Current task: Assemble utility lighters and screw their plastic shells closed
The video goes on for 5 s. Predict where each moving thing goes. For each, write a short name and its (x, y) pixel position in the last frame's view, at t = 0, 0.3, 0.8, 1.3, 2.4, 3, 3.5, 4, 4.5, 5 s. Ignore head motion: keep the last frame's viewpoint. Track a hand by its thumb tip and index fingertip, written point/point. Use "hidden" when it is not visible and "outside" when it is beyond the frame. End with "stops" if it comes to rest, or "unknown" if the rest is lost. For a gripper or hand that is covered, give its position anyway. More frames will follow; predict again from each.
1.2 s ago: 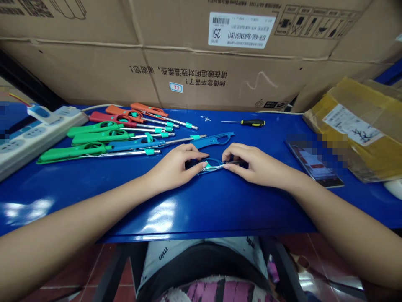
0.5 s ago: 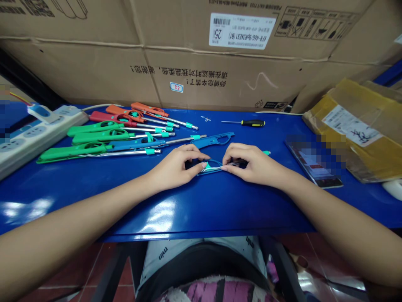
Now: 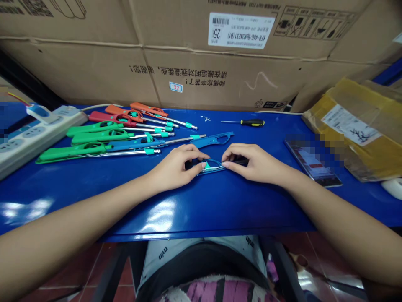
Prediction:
left hand: (206, 164)/(211, 159) (210, 166)/(214, 156) (208, 173)/(216, 162) (208, 173)/(215, 162) (207, 169)/(217, 161) (207, 168)/(216, 160) (207, 168)/(218, 163) (207, 170)/(213, 166) (208, 175)/(210, 174) (208, 175)/(210, 175)
right hand: (224, 164)/(224, 165) (237, 167)/(231, 164) (233, 164)/(226, 168) (233, 164)/(225, 170) (226, 165)/(228, 168) (220, 172)/(223, 172) (222, 173)/(223, 173) (222, 174)/(224, 176) stops

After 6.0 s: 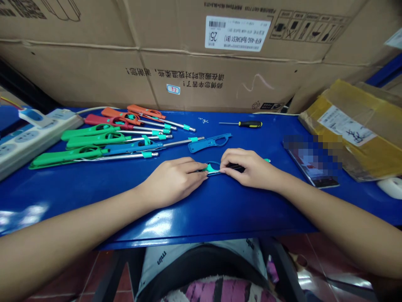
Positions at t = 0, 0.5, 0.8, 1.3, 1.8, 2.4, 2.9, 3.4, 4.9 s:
left hand: (206, 180)/(208, 178) (205, 180)/(207, 177) (205, 180)/(208, 177) (205, 180)/(210, 176) (203, 176)/(211, 171) (191, 170)/(205, 165) (193, 172)/(205, 166) (195, 173)/(207, 167) (191, 177)/(211, 175)
right hand: (221, 170)/(223, 174) (225, 169)/(219, 167) (225, 168)/(220, 167) (227, 168)/(232, 170) (230, 169)/(234, 171) (229, 172)/(235, 170) (229, 174)/(237, 172) (221, 181)/(206, 170) (224, 177)/(209, 167)

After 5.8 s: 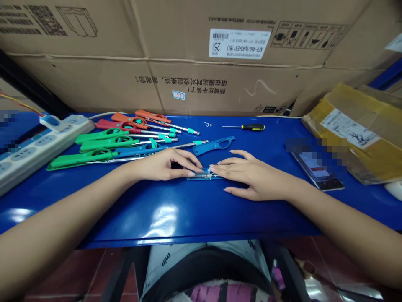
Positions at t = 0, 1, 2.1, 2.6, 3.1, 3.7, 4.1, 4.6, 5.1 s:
blue utility lighter body with metal nozzle: (209, 174) (225, 173) (225, 173) (226, 172) (226, 172) (219, 172) stops
blue plastic lighter shell half: (214, 145) (214, 145) (214, 145) (214, 145) (214, 145) (214, 145) (209, 147) (213, 147) (217, 159)
left hand: (193, 175)/(205, 176) (205, 198)/(226, 174) (207, 206)/(228, 178) (206, 207)/(227, 177) (207, 206)/(227, 177) (196, 157)/(208, 151) (195, 157)/(199, 151) (192, 149)/(193, 149) (204, 153)/(199, 160)
right hand: (227, 189)/(208, 172) (233, 172)/(221, 159) (234, 175)/(232, 178) (234, 174)/(234, 169) (237, 174)/(240, 171) (238, 157)/(238, 158) (232, 169)/(236, 168) (234, 157)/(230, 137) (231, 169)/(226, 144)

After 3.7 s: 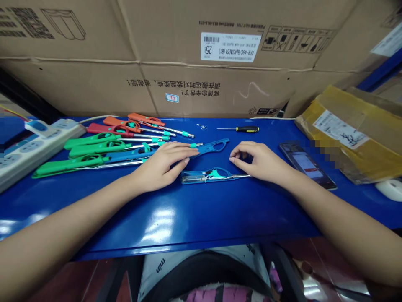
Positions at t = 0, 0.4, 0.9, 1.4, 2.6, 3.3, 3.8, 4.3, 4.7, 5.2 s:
blue plastic lighter shell half: (209, 148) (204, 150) (207, 150) (211, 162) (207, 175) stops
left hand: (190, 161)/(202, 154) (189, 161)/(194, 154) (185, 152)/(187, 152) (197, 157)/(193, 164) (196, 183)/(200, 174) (196, 185)/(199, 174) (194, 185)/(197, 176) (193, 183)/(192, 174) stops
right hand: (232, 160)/(233, 161) (227, 172)/(230, 171) (228, 160)/(224, 139) (226, 172)/(219, 147) (219, 182)/(215, 170) (220, 182)/(212, 168) stops

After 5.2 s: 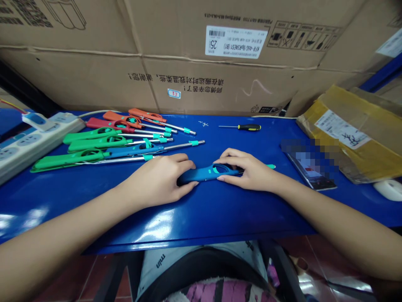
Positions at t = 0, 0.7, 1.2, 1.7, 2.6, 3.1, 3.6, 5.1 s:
blue utility lighter body with metal nozzle: (215, 174) (215, 176) (214, 173) (214, 170) (219, 157) (214, 170) (216, 161) (219, 165)
blue plastic lighter shell half: (208, 173) (208, 174) (208, 171) (208, 169) (216, 154) (209, 168) (209, 159) (211, 164)
left hand: (195, 182)/(193, 173) (196, 184)/(193, 175) (199, 180)/(198, 174) (199, 177)/(197, 176) (212, 152)/(213, 151) (205, 179)/(211, 168) (200, 167)/(207, 159) (202, 172)/(207, 163)
right hand: (219, 179)/(212, 167) (218, 182)/(211, 166) (224, 174)/(217, 169) (222, 171)/(222, 166) (222, 165)/(217, 150) (218, 173)/(209, 167) (229, 163)/(219, 158) (247, 137)/(246, 136)

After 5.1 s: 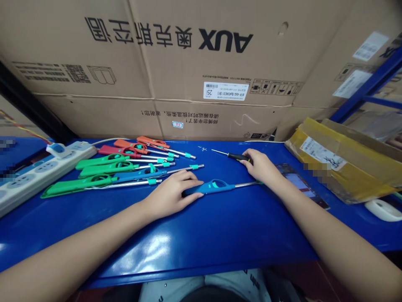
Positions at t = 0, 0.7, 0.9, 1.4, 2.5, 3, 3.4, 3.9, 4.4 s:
blue utility lighter body with metal nozzle: (218, 188) (218, 189) (218, 189) (220, 199) stops
blue plastic lighter shell half: (210, 187) (210, 188) (210, 188) (212, 198) stops
black and yellow screwdriver: (234, 156) (229, 157) (230, 156) (249, 138) (233, 165) (233, 167) (234, 166) (234, 167) (229, 170)
small silver screw: hidden hidden (205, 150) (217, 167) (202, 189) (204, 191) (205, 191) (205, 192) hidden
left hand: (203, 195)/(207, 186) (202, 197)/(206, 186) (202, 196)/(207, 186) (206, 209)/(210, 195) (205, 192)/(207, 192) (206, 195)/(209, 195) stops
right hand: (242, 160)/(242, 159) (236, 163)/(238, 161) (238, 160)/(239, 158) (263, 119)/(259, 129) (252, 150)/(243, 152) (252, 152)/(244, 152) (252, 151)/(244, 153) (252, 152)/(244, 153) (239, 160)/(239, 158)

